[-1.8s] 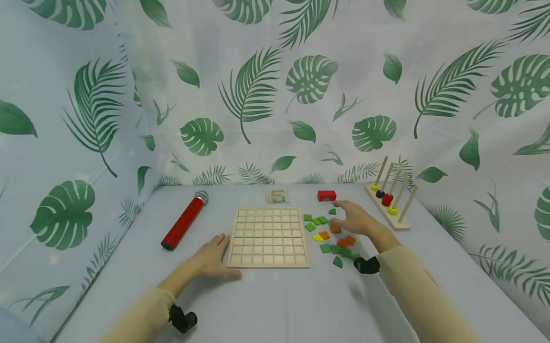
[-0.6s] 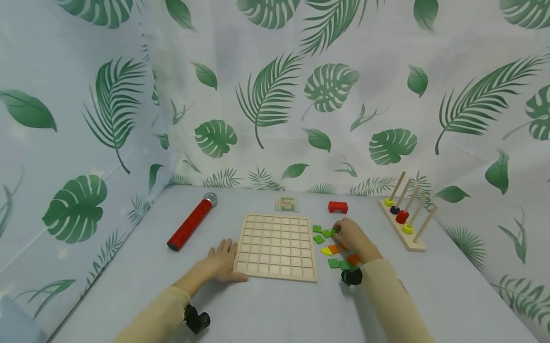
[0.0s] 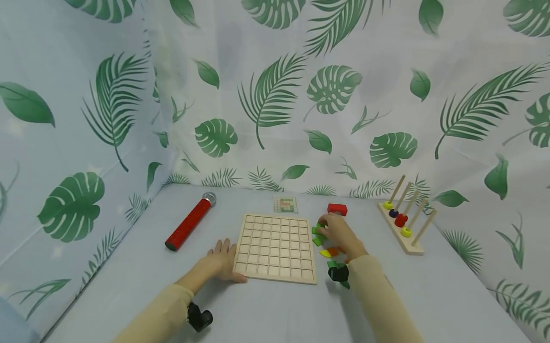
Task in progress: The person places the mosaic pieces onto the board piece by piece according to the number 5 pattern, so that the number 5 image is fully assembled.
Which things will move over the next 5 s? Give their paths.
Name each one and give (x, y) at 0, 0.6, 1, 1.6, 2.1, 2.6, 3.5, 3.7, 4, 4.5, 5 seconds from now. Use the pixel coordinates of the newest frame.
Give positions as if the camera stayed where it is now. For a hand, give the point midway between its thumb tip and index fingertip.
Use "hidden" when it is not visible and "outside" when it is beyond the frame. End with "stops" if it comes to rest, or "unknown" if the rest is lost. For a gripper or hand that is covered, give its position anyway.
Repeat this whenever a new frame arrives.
light green square tile: (320, 227) (300, 226) (294, 227) stops
light green square tile: (325, 235) (325, 235) (325, 235) (325, 235) (325, 235) (325, 235) (326, 236) (319, 234) (312, 231) (296, 225) (286, 227)
right hand: (326, 228) (307, 227) (300, 229) (301, 229) (319, 224) (323, 236) (326, 239) (326, 233) (321, 230) (305, 225) (295, 226)

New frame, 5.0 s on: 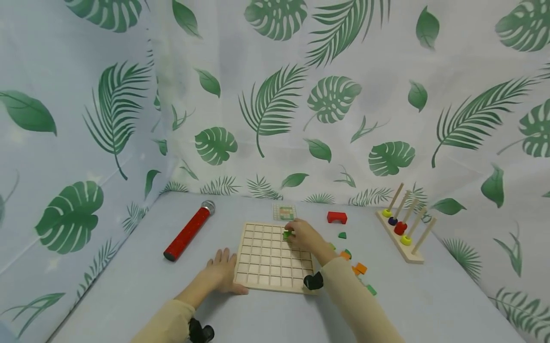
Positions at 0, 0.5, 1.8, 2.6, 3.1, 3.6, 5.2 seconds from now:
light green square tile: hidden hidden hidden (331, 247) (326, 241) (308, 238) (277, 236)
right hand: (296, 234) (294, 235) (332, 241) (339, 247) (335, 241) (318, 235) (287, 234)

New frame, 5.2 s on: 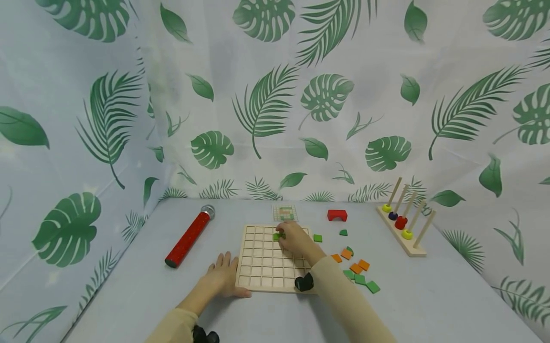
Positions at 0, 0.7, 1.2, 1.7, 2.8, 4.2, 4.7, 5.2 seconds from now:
dark green quarter-circle tile: (343, 232) (343, 232) (343, 232) (344, 232) (335, 232) (269, 232) stops
right hand: (287, 234) (309, 226) (342, 228) (351, 231) (342, 230) (274, 231) stops

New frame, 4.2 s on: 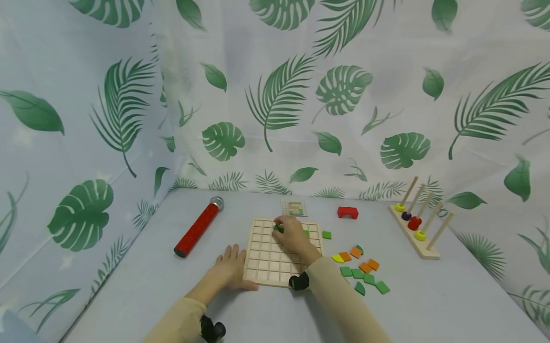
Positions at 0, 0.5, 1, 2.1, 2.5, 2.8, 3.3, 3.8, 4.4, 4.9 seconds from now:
orange square tile: (356, 252) (356, 252) (356, 252) (356, 252) (356, 252) (356, 252) (356, 252) (359, 251) (356, 248) (335, 242)
right hand: (283, 226) (282, 227) (282, 227) (305, 226) (332, 228) (344, 233) (358, 241) (362, 250) (364, 246) (345, 240)

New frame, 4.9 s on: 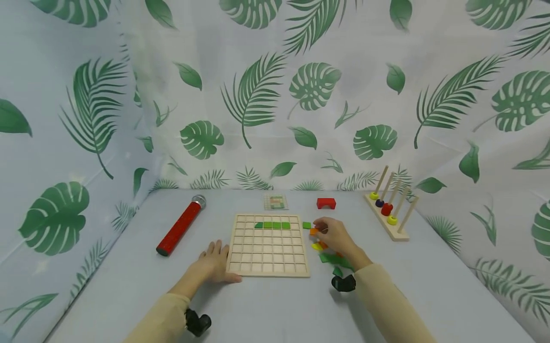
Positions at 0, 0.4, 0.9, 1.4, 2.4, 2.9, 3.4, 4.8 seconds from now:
orange square tile: (314, 232) (296, 232) (278, 231) (262, 231) stops
right hand: (323, 229) (306, 229) (286, 228) (271, 228) (271, 227) (282, 228) (306, 225) (332, 242)

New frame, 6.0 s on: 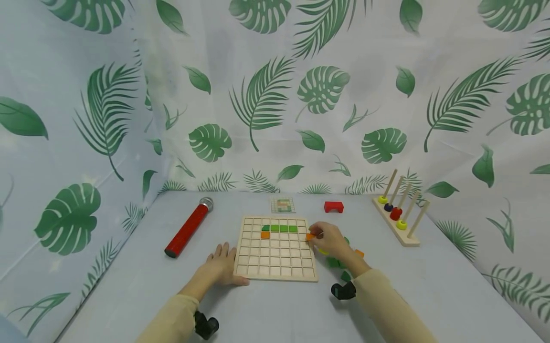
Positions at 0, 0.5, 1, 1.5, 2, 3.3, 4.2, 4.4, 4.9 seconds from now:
orange square tile: (309, 237) (289, 239) (269, 242) stops
right hand: (318, 235) (297, 236) (277, 239) (273, 240) (273, 239) (325, 238) (369, 249) stops

